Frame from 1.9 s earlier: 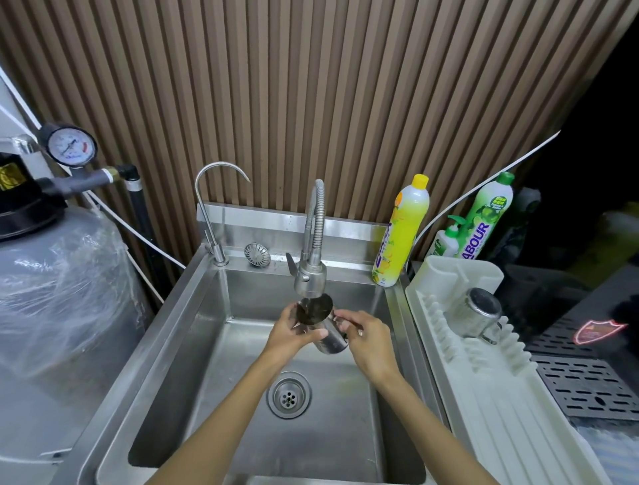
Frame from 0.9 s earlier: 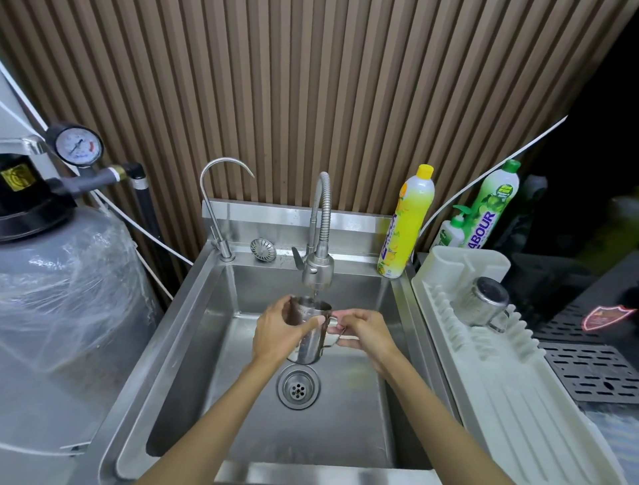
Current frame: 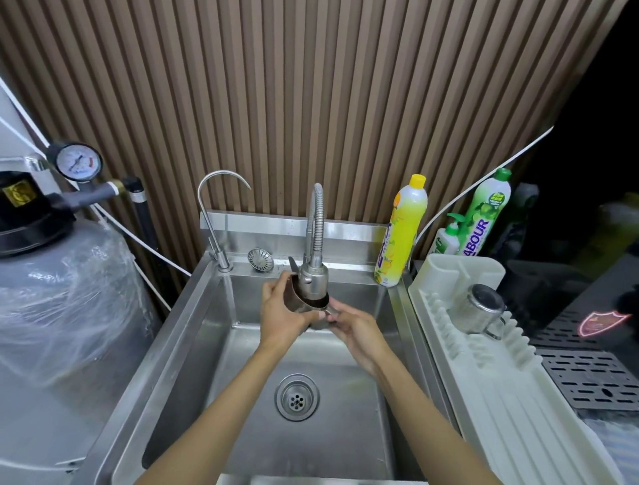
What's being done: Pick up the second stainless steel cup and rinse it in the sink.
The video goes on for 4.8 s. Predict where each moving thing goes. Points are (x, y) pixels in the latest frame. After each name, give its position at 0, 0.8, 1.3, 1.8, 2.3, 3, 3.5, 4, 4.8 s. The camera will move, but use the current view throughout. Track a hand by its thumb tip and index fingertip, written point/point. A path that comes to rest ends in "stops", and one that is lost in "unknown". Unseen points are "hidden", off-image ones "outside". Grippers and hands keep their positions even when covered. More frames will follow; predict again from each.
stainless steel cup with handle: (305, 298) (333, 331) (312, 309) (305, 342) (311, 333) (307, 322) (313, 320) (309, 318) (319, 310)
left hand: (326, 314)/(294, 270) (341, 331)/(328, 313) (325, 325)/(305, 284) (320, 329)/(301, 321) (314, 358)/(304, 339) (302, 340)/(285, 320) (322, 338)/(300, 310) (332, 328)/(301, 299) (330, 332)/(304, 301)
right hand: (332, 322)/(323, 300) (348, 328)/(335, 313) (340, 326)/(329, 304) (326, 325)/(324, 318) (307, 339)/(301, 326) (316, 326)/(301, 312) (334, 320)/(327, 303) (339, 324)/(329, 309) (352, 312)/(339, 302)

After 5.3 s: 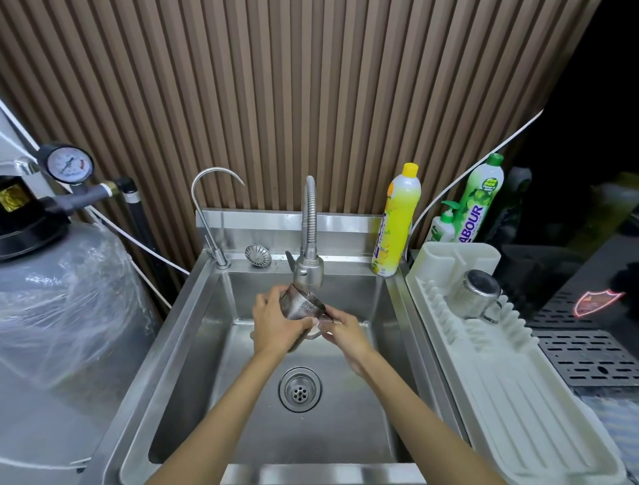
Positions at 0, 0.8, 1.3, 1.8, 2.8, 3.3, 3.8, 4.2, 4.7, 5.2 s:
stainless steel cup with handle: (301, 310) (323, 307) (300, 306) (331, 333) (309, 325) (330, 325) (314, 308) (312, 316) (305, 337) (310, 320)
left hand: (316, 319)/(291, 289) (325, 324)/(304, 300) (316, 321)/(292, 283) (318, 322)/(311, 323) (322, 310)/(297, 290) (324, 329)/(311, 313) (325, 324)/(303, 292) (317, 325)/(295, 286) (314, 339)/(281, 305) (321, 328)/(296, 304)
right hand: (319, 330)/(307, 310) (342, 297)/(333, 292) (323, 321)/(319, 303) (344, 304)/(340, 312) (338, 329)/(333, 321) (353, 309)/(342, 302) (344, 314)/(336, 301) (343, 315)/(332, 300) (340, 319)/(325, 313) (342, 313)/(328, 303)

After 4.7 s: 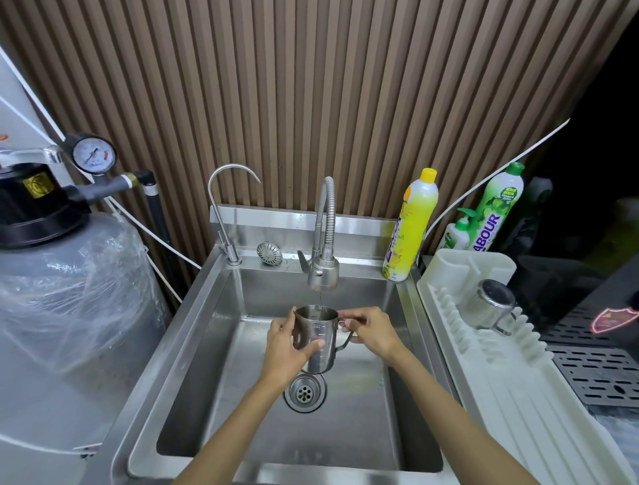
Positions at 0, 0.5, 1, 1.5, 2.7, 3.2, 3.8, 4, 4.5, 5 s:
stainless steel cup with handle: (316, 338) (321, 322) (333, 325) (322, 311) (320, 325) (315, 304) (342, 311) (343, 324) (312, 310) (322, 308)
left hand: (325, 341)/(292, 305) (332, 330)/(307, 305) (335, 328)/(330, 308) (324, 325)/(317, 291) (329, 327)/(319, 301) (316, 317)/(312, 274) (343, 327)/(333, 304) (342, 329)/(332, 311) (316, 327)/(307, 279) (327, 331)/(320, 285)
right hand: (352, 323)/(337, 315) (354, 316)/(340, 305) (344, 300)/(337, 297) (336, 337)/(323, 325) (344, 315)/(340, 310) (328, 326)/(324, 304) (357, 295)/(345, 284) (359, 300)/(345, 297) (335, 336)/(330, 313) (345, 326)/(342, 300)

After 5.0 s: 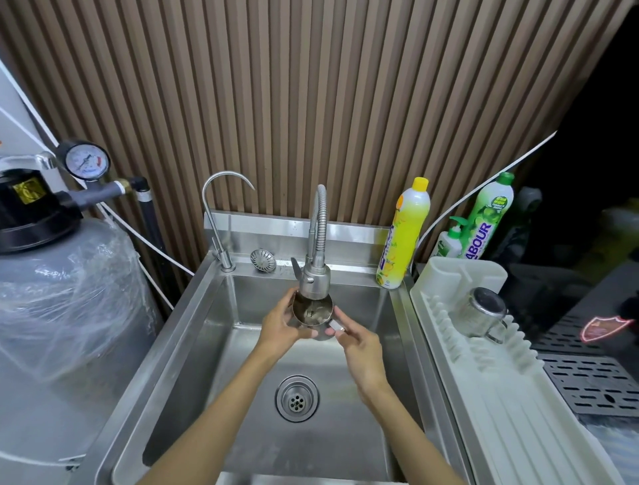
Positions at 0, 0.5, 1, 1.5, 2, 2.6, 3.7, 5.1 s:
stainless steel cup with handle: (313, 315) (323, 341) (307, 312) (335, 329) (309, 334) (324, 318) (320, 331) (312, 326)
left hand: (319, 339)/(312, 292) (332, 338)/(321, 312) (313, 329)/(299, 281) (337, 335)/(324, 306) (321, 330)/(308, 300) (327, 335)/(324, 300) (332, 340)/(307, 305) (307, 340)/(304, 321)
right hand: (336, 334)/(334, 307) (349, 324)/(340, 316) (330, 336)/(325, 315) (356, 327)/(344, 313) (342, 332)/(332, 318) (344, 327)/(340, 306) (337, 325)/(340, 335) (324, 325)/(318, 314)

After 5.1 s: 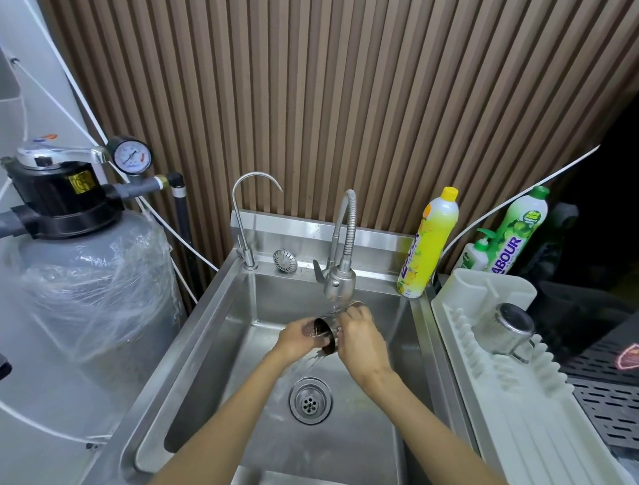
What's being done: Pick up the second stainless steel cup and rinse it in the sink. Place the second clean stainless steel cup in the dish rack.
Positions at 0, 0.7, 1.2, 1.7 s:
stainless steel cup with handle: (333, 329) (330, 335) (340, 326) (488, 332)
left hand: (327, 343)/(324, 323) (348, 336)/(322, 322) (356, 345)/(329, 307) (506, 343)/(475, 314)
right hand: (346, 329)/(340, 317) (355, 360)/(345, 343) (339, 348)/(362, 310) (483, 356)/(508, 315)

